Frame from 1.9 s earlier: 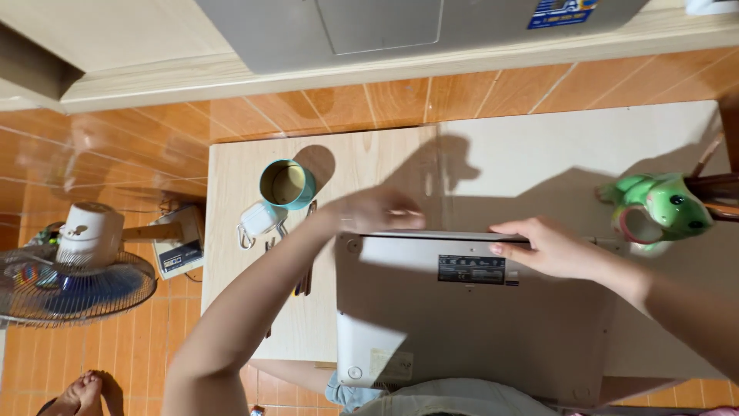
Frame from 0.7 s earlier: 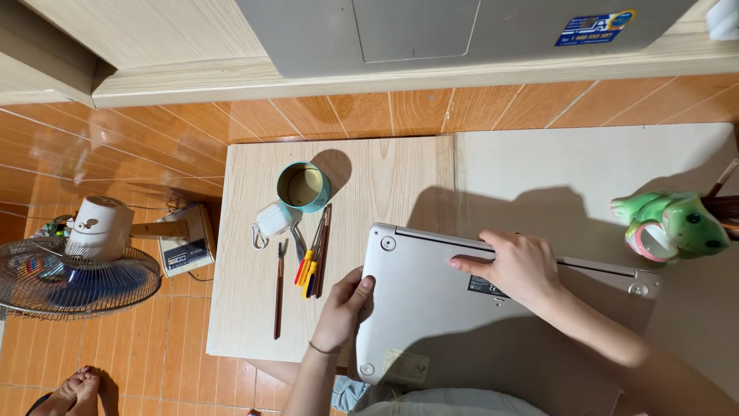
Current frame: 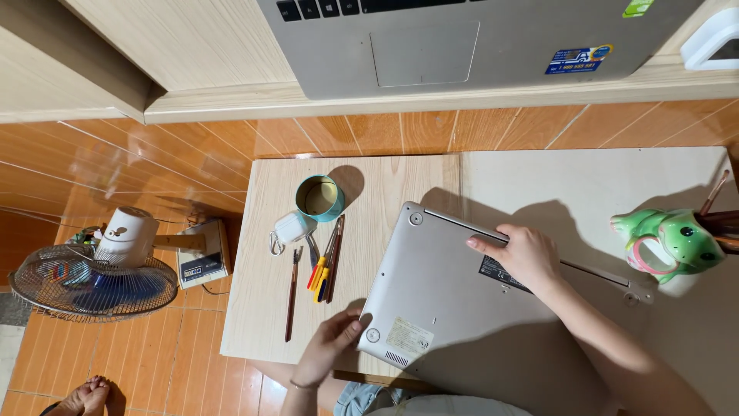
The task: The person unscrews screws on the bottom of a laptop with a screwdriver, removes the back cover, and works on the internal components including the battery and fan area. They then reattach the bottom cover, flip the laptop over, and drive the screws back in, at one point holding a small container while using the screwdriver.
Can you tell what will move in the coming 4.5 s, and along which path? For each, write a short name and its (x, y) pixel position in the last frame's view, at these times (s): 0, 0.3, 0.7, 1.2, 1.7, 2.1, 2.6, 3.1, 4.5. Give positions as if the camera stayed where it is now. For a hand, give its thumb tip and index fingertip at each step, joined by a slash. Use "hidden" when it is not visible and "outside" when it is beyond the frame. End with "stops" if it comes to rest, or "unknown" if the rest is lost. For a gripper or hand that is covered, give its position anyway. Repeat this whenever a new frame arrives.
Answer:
closed silver laptop: (497, 318) (503, 311) (499, 290) (498, 270) (498, 284) (494, 293) (495, 294) (501, 297) (500, 288)
left hand: (360, 320)/(368, 312) (361, 307)/(362, 291) (356, 262)/(371, 246) (370, 229)/(372, 223) (373, 192)/(390, 195) (377, 170)/(387, 179) (454, 146)/(433, 184) (466, 144)/(444, 176) (445, 135)/(433, 166)
right hand: (469, 245)/(501, 243) (480, 235)/(512, 245) (518, 216)/(542, 241) (567, 216)/(583, 235) (595, 240)/(590, 258) (579, 256)/(577, 281) (577, 263)/(569, 282) (555, 138)/(570, 133) (489, 149)/(504, 174)

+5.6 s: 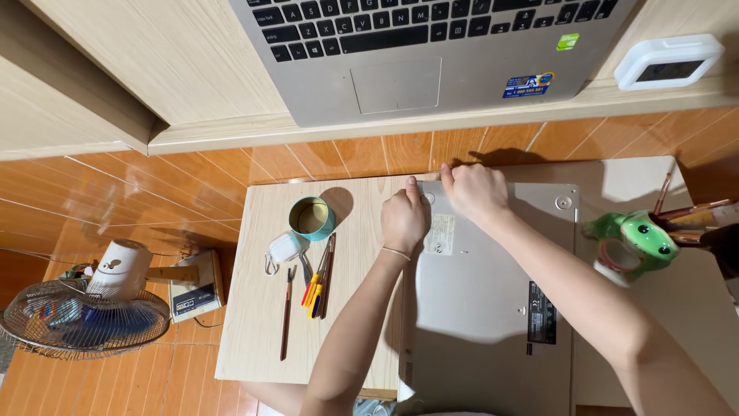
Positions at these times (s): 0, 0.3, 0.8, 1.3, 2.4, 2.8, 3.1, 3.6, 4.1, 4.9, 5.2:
closed silver laptop: (490, 300) (489, 297) (478, 282) (428, 292) (474, 325) (471, 327) (473, 326) (470, 325) (476, 328) stops
left hand: (411, 179)/(419, 204) (421, 275)/(424, 271) (407, 255)/(400, 258) (436, 220)/(416, 231) (396, 227)/(383, 243) (391, 214)/(382, 235) (400, 213)/(388, 236) (439, 235)/(438, 236) (445, 233)/(437, 245) (478, 235)/(465, 242) (396, 210)/(392, 224)
right hand: (444, 167)/(457, 192) (442, 164)/(456, 191) (463, 135)/(475, 172) (565, 203)/(554, 239) (495, 241)/(512, 263) (444, 231)/(466, 256) (447, 230)/(466, 256) (450, 230)/(460, 251) (524, 245)/(539, 267) (520, 242)/(526, 252) (522, 246)/(528, 257)

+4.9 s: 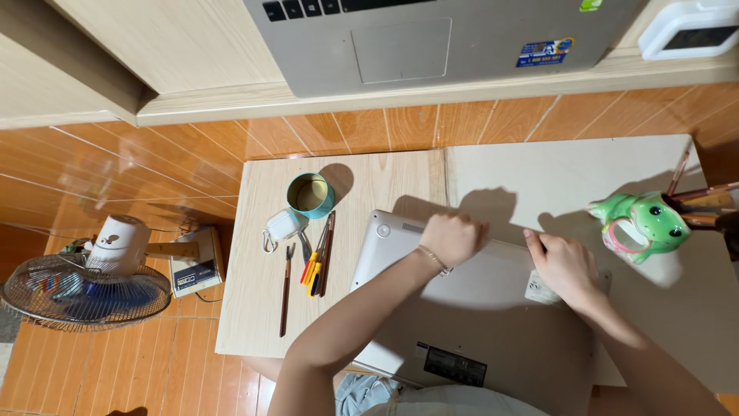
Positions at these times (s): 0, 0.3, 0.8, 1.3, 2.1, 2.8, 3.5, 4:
closed silver laptop: (473, 312) (476, 317) (472, 314) (474, 315) (507, 326) (519, 324) (525, 318) (518, 314)
left hand: (481, 226)/(467, 233) (395, 198)/(390, 212) (398, 197)/(393, 209) (351, 245)/(359, 264) (417, 242)/(424, 236) (434, 241)/(440, 232) (404, 284)/(404, 272) (382, 299)/(389, 289)
right hand: (526, 235)/(531, 245) (527, 239)/(533, 250) (458, 234)/(487, 251) (447, 237)/(485, 250) (503, 245)/(541, 263) (437, 214)/(450, 222) (451, 200)/(456, 212) (463, 191)/(464, 203)

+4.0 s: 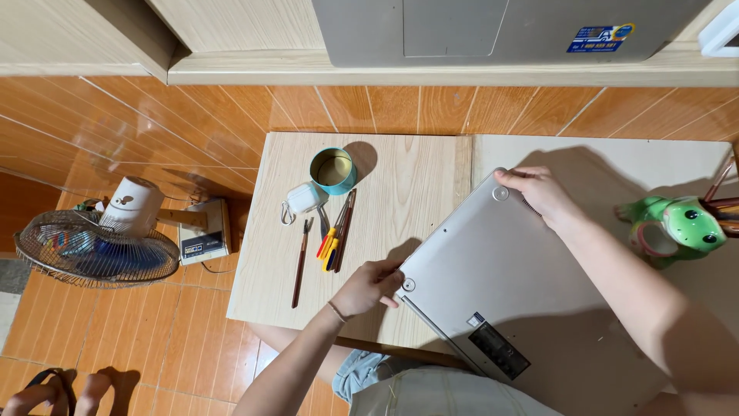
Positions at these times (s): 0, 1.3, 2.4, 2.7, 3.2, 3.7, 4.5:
closed silver laptop: (543, 303) (505, 315) (482, 268) (493, 267) (483, 263) stops
left hand: (402, 275)/(408, 267) (371, 277)/(377, 298) (361, 285)/(355, 282) (413, 252)/(396, 261) (516, 184)/(498, 185) (478, 180)/(458, 181) (486, 178)/(460, 193)
right hand: (497, 174)/(496, 187) (443, 192)/(459, 208) (592, 287)/(617, 263) (581, 293)/(611, 268) (534, 204)/(548, 186) (516, 186)/(515, 186) (507, 184)/(516, 192)

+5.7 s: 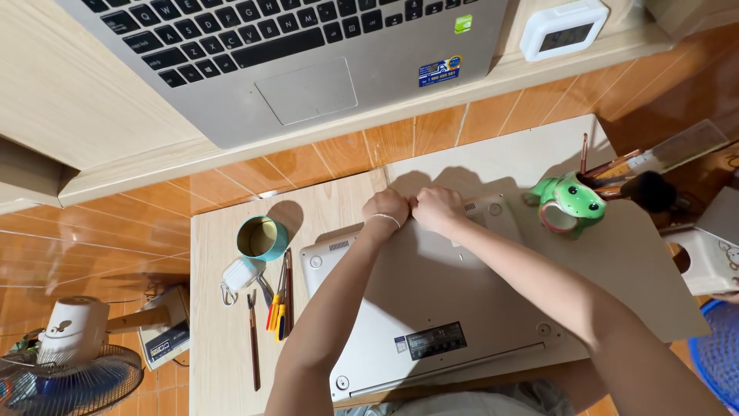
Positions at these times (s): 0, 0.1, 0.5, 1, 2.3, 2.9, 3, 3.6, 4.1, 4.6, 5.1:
closed silver laptop: (421, 295) (423, 295) (423, 298) (421, 293) (405, 289) (427, 270) (433, 271) (435, 284) (440, 286) (433, 284) (421, 277)
left hand: (409, 197)/(395, 204) (411, 195)/(396, 204) (408, 194)/(399, 210) (410, 207)/(396, 230) (359, 189)/(358, 210) (367, 211)/(354, 223) (372, 218)/(357, 229) (397, 170)/(387, 178) (397, 169)/(392, 178) (392, 161)/(376, 185) (369, 171)/(343, 198)
right hand: (411, 197)/(425, 209) (411, 197)/(424, 208) (410, 195)/(424, 211) (443, 179)/(460, 190) (501, 226)/(503, 220) (466, 165)/(480, 156) (461, 162)/(478, 154) (454, 162)/(465, 168) (420, 158)/(436, 173) (473, 226)/(497, 196) (517, 299)/(520, 301)

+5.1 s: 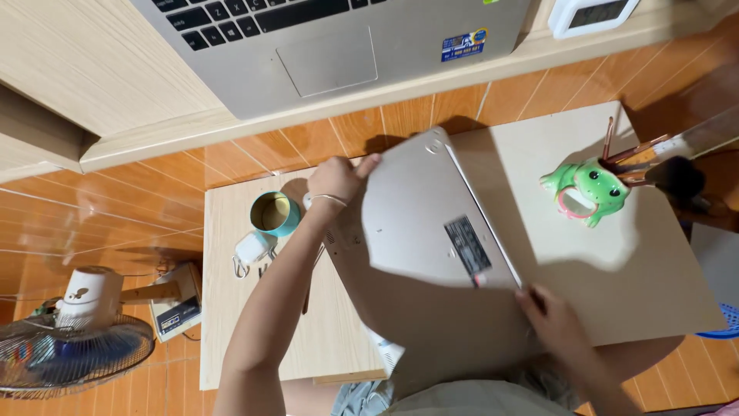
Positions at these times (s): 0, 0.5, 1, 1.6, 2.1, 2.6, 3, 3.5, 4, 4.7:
closed silver laptop: (425, 266) (419, 277) (415, 276) (415, 277) (414, 275) (448, 261) (537, 193) (452, 242) (424, 295) (431, 293)
left hand: (378, 157)/(351, 184) (316, 275)/(317, 267) (334, 259)/(327, 264) (386, 186)/(376, 209) (383, 179)/(372, 208) (397, 168)/(376, 207) (315, 159)/(341, 180) (293, 228)/(321, 209) (379, 361)/(356, 302) (388, 365)/(375, 321)
right hand: (520, 292)/(523, 295) (466, 203)/(480, 212) (443, 192)/(459, 202) (432, 181)/(451, 202) (461, 191)/(475, 178) (565, 290)/(577, 305) (655, 237)/(690, 218) (532, 270)/(606, 230) (490, 305)/(535, 272) (555, 324)/(564, 268)

